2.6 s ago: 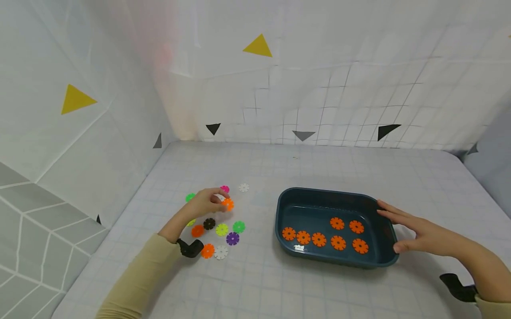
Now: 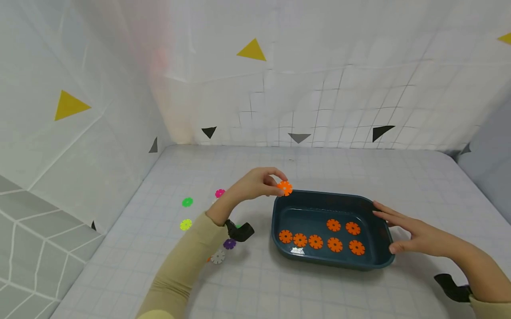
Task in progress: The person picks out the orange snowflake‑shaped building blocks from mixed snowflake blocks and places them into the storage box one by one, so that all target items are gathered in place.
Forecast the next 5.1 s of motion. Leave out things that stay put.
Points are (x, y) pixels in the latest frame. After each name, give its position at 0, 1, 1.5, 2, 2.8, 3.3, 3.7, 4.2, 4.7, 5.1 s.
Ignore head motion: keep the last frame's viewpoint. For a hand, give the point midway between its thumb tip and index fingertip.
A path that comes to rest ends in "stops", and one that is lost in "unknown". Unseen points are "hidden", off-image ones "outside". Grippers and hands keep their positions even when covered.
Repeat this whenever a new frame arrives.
orange snowflake block: (285, 188) (313, 190) (324, 196) (325, 201) (321, 214) (316, 220) stops
left hand: (291, 188) (318, 189) (331, 195) (332, 199) (328, 211) (324, 219) (325, 219) (322, 221) (318, 204) (279, 190)

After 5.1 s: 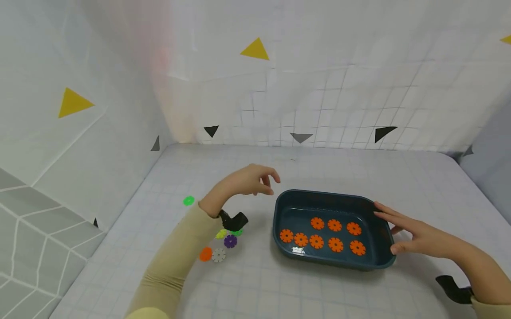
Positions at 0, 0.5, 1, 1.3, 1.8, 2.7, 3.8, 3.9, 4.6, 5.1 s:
orange snowflake block: (195, 234) (195, 234) (195, 234) (194, 233) (195, 233) (199, 232) (220, 218) (222, 216) (239, 207) (254, 201)
left hand: (281, 190) (225, 208) (204, 222) (201, 231) (201, 234) (205, 231) (226, 218) (229, 217) (245, 207) (260, 201)

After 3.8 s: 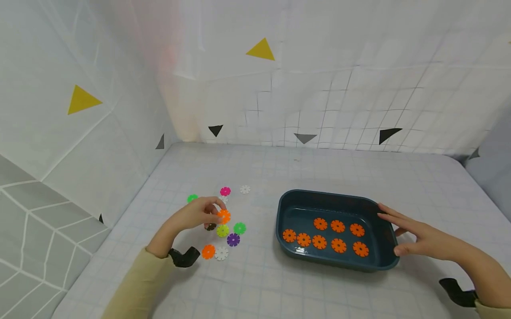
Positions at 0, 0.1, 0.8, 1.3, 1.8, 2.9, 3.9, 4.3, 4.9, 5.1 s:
orange snowflake block: (224, 216) (226, 215) (243, 205) (258, 201) (280, 196) (315, 199) (305, 219) stops
left hand: (230, 217) (232, 215) (249, 206) (264, 201) (286, 197) (323, 197) (312, 215) (309, 216) (310, 217) (311, 212)

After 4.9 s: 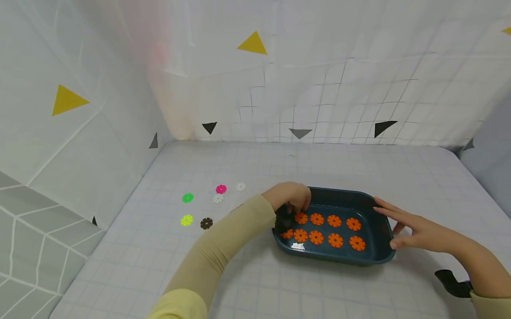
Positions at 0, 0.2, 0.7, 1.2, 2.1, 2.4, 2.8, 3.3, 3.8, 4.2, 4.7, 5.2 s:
orange snowflake block: (204, 252) (204, 252) (204, 252) (204, 252) (205, 251) (205, 252) (204, 248) (204, 241) (213, 231) (218, 223) (233, 211) (251, 203)
left hand: (306, 213) (308, 208) (274, 195) (230, 219) (212, 253) (212, 255) (212, 252) (213, 245) (221, 233) (227, 224) (241, 214) (260, 205)

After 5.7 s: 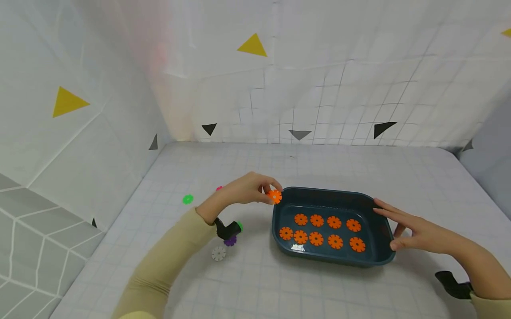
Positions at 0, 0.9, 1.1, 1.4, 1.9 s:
orange snowflake block: (275, 197) (303, 200) (302, 204) (295, 211) (288, 213)
left hand: (283, 198) (312, 199) (308, 204) (301, 210) (298, 211)

